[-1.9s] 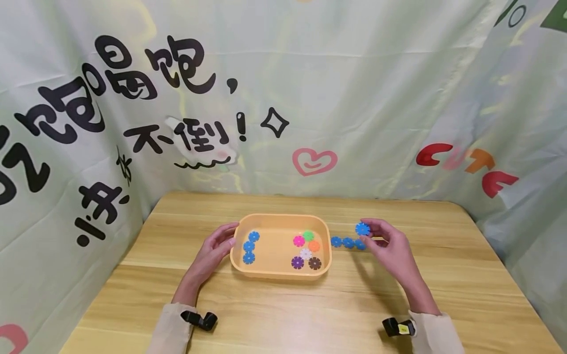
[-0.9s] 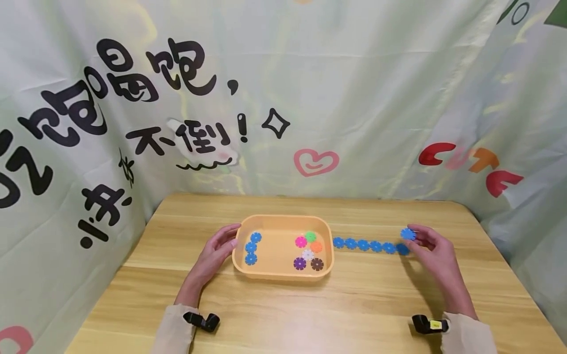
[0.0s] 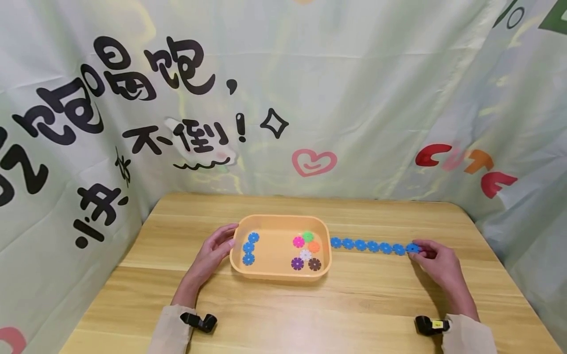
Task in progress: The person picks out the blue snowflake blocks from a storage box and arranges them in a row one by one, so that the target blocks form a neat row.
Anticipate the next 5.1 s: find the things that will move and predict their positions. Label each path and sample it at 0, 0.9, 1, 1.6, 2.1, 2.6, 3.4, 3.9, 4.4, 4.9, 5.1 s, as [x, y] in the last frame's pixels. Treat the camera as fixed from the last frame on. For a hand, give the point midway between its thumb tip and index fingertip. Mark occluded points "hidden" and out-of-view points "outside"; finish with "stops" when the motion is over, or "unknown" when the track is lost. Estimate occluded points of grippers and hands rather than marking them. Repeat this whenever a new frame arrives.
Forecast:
right hand: [420, 250] [419, 253] [419, 253] [414, 237] [385, 237] [353, 239] [296, 248] [267, 240] [256, 241] [252, 247] [251, 247]

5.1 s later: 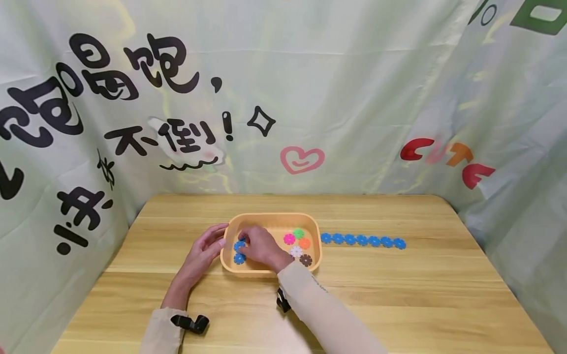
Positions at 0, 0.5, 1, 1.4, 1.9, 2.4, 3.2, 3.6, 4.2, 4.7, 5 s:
blue snowflake block: [239, 246] [240, 247] [242, 242] [248, 237] [260, 235] [277, 231] [303, 234] [321, 231] [354, 223] [378, 220] [391, 221]
right hand: [242, 246] [242, 248] [247, 240] [251, 236] [262, 233] [278, 234] [305, 236] [324, 233] [356, 224] [382, 219] [396, 221]

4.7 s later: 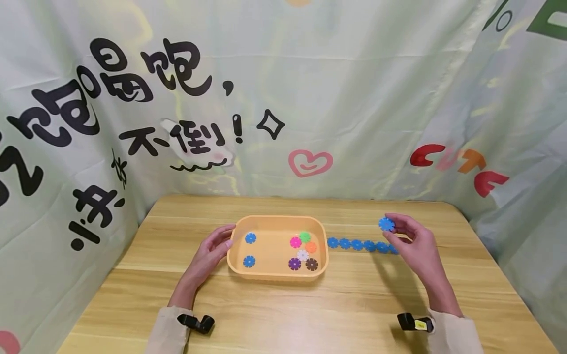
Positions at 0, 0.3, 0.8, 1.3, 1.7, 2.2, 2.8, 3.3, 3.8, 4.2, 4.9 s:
blue snowflake block: [386, 225] [400, 227] [418, 231] [424, 239] [425, 247] [423, 252] stops
right hand: [390, 225] [405, 227] [425, 230] [429, 240] [431, 248] [429, 253] [429, 253] [429, 253] [430, 240] [415, 235] [362, 237]

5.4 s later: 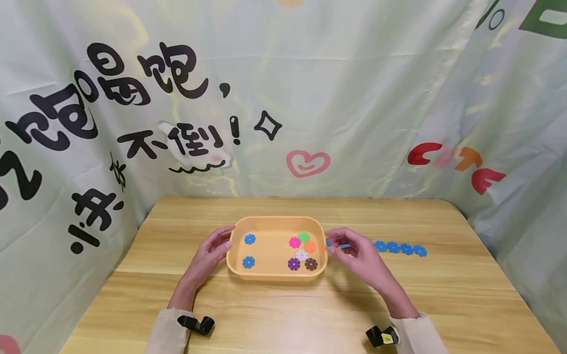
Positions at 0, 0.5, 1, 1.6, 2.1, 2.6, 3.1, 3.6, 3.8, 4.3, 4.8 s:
blue snowflake block: [249, 262] [249, 262] [249, 262] [249, 262] [248, 261] [251, 261] [255, 254] [264, 243] [273, 239] [293, 238] [319, 236]
right hand: [333, 243] [299, 246] [272, 246] [253, 255] [251, 263] [255, 263] [257, 253] [266, 242] [273, 241] [295, 240] [321, 237]

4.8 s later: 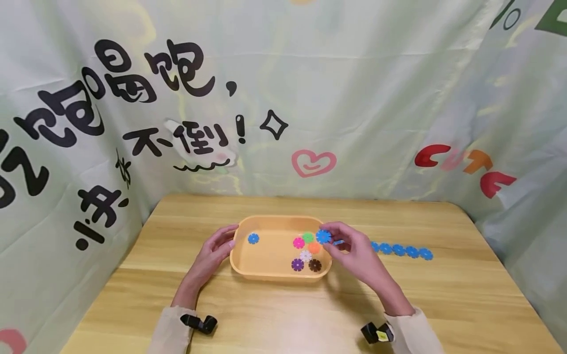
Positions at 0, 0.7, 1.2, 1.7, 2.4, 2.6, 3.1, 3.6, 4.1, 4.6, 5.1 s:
blue snowflake block: [324, 237] [376, 231] [416, 228] [440, 236] [444, 251] [443, 253] stops
right hand: [326, 239] [381, 232] [424, 229] [446, 237] [451, 253] [451, 255] [448, 256] [448, 256] [451, 250] [432, 236] [400, 232]

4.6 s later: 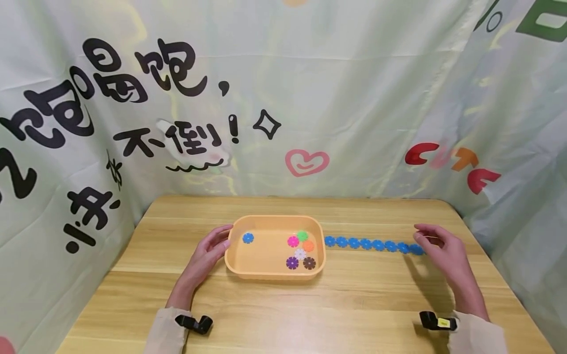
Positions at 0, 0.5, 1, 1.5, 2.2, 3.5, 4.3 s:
blue snowflake block: [248, 238] [248, 238] [248, 238] [248, 238] [248, 238] [247, 243] [246, 250]
right hand: [423, 232] [392, 229] [362, 234] [327, 241] [286, 233] [249, 242] [250, 252]

